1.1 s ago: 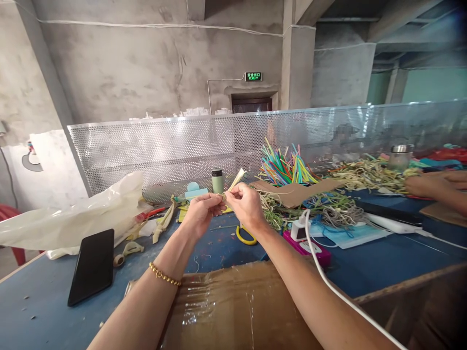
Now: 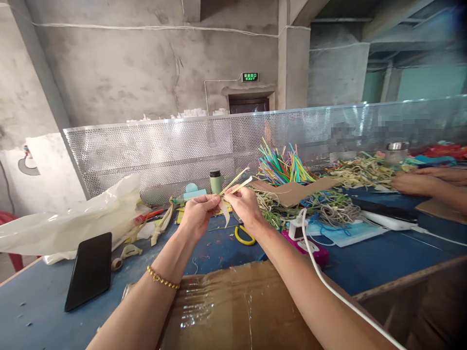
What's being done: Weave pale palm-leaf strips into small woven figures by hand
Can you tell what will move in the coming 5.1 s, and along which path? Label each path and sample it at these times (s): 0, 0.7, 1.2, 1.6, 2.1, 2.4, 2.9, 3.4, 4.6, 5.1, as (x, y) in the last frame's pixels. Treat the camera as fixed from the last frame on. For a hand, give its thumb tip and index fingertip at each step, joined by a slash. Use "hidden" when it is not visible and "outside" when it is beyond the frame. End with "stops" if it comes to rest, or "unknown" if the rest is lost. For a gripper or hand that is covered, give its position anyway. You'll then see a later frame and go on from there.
pale palm-leaf strip weaving: (223, 195) (218, 193) stops
left hand: (224, 197)/(220, 201) (217, 195)/(213, 198) stops
right hand: (225, 196)/(226, 196) (223, 192)/(224, 198) (225, 196)/(223, 200) (222, 202)/(222, 204) (215, 202)/(212, 199) (216, 199)/(211, 201) (218, 199)/(212, 200) (216, 200)/(210, 202) (218, 198)/(214, 202) (219, 198)/(216, 200)

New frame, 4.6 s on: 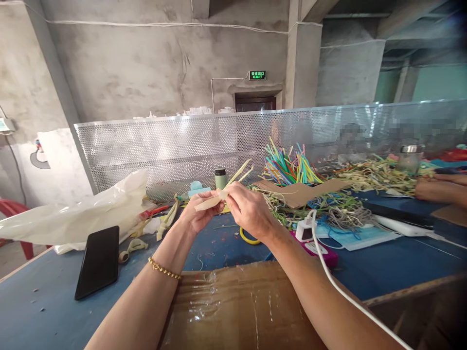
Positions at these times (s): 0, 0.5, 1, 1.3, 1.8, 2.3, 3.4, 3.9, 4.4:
left hand: (223, 195)/(221, 197) (223, 194)/(221, 195) (223, 196)/(221, 195) (222, 195)/(221, 197) (231, 194)/(225, 195) (225, 190)/(222, 193) (230, 194)/(228, 193) (233, 193)/(230, 189) (232, 192)/(230, 196)
right hand: (226, 196)/(221, 200) (227, 196)/(224, 198) (224, 197)/(221, 201) (224, 202)/(222, 209) (223, 195)/(227, 202) (228, 192)/(227, 197) (228, 190)/(231, 195) (228, 189)/(230, 190) (228, 189)/(230, 190)

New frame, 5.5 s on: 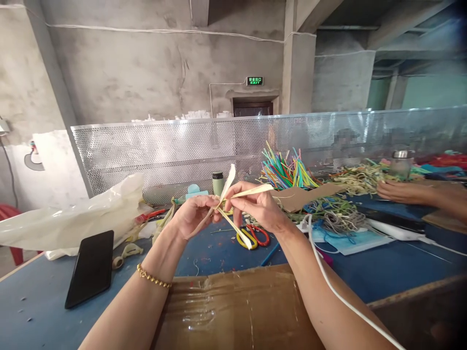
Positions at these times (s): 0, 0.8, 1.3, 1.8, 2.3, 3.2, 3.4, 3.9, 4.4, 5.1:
pale palm-leaf strip weaving: (221, 203) (222, 201) (223, 196) (223, 195) (223, 195) (226, 199) (227, 197) (231, 193) (222, 192) (224, 193)
left hand: (219, 204)/(221, 206) (221, 197)/(221, 200) (223, 194)/(221, 196) (223, 196)/(224, 194) (223, 196)/(225, 195) (227, 197)/(228, 192) (229, 200)/(229, 190) (227, 195)/(227, 185) (226, 190)/(222, 188) (228, 190)/(218, 190)
right hand: (232, 200)/(227, 199) (224, 202)/(227, 202) (228, 191)/(229, 193) (224, 194)/(226, 194) (229, 199)/(227, 201) (229, 200)/(229, 205) (228, 199)/(229, 202) (234, 188)/(236, 196) (228, 190)/(225, 197) (229, 188)/(230, 194)

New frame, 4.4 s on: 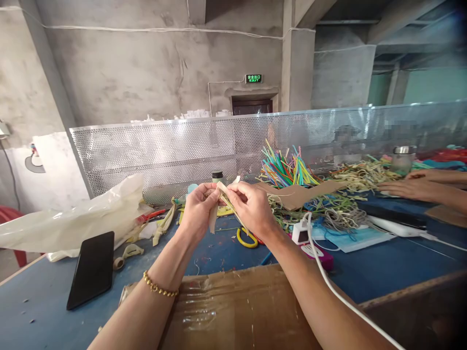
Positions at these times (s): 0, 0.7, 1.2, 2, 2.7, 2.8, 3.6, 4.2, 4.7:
left hand: (225, 190)/(220, 188) (226, 190)/(217, 190) (233, 194)/(224, 194) (233, 196)/(227, 195) (232, 195)/(223, 194) stops
right hand: (227, 189)/(224, 197) (227, 187)/(228, 193) (225, 188)/(228, 196) (224, 191)/(228, 197) (227, 190)/(235, 198) (226, 193)/(235, 201) (226, 193)/(231, 198) (228, 196)/(227, 199) (232, 197)/(232, 194)

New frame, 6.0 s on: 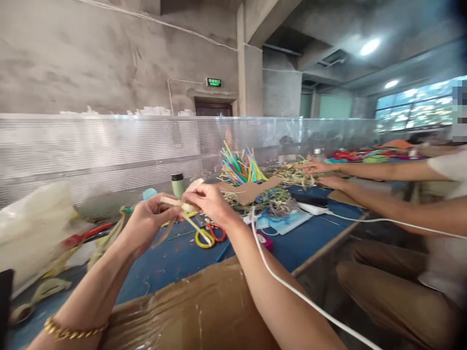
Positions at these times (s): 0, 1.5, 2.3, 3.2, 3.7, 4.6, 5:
pale palm-leaf strip weaving: (182, 206) (178, 211) (177, 219) (174, 219) (177, 203) stops
left hand: (189, 208)/(185, 207) (186, 215)/(183, 216) (190, 229)/(188, 231) (187, 222)/(183, 224) (177, 201)/(171, 203) stops
right hand: (185, 193)/(189, 201) (175, 207)/(180, 211) (171, 209)/(175, 212) (163, 212)/(166, 214) (189, 182)/(194, 198) (178, 191)/(183, 200) (172, 199)/(179, 202)

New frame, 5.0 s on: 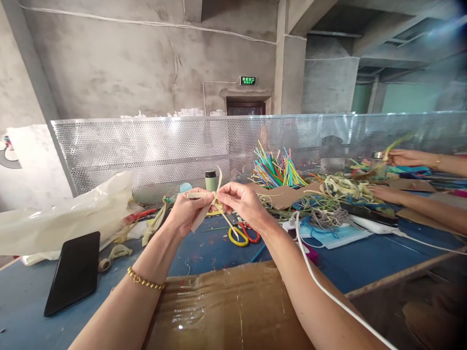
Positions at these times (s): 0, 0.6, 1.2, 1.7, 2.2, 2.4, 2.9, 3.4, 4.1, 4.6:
left hand: (218, 196)/(211, 198) (219, 195)/(220, 201) (219, 196)/(218, 200) (218, 193)/(217, 199) (220, 192)/(216, 201) (221, 195)/(218, 203) (219, 193)/(215, 201) (220, 194)/(214, 196) (214, 192)/(209, 195) (222, 198)/(216, 197)
right hand: (216, 195)/(219, 198) (216, 198)/(221, 204) (220, 189)/(224, 199) (213, 198)/(220, 203) (216, 194)/(224, 202) (219, 191)/(227, 201) (222, 186)/(226, 191) (214, 196)/(215, 201) (220, 195)/(220, 200) (221, 195)/(220, 199)

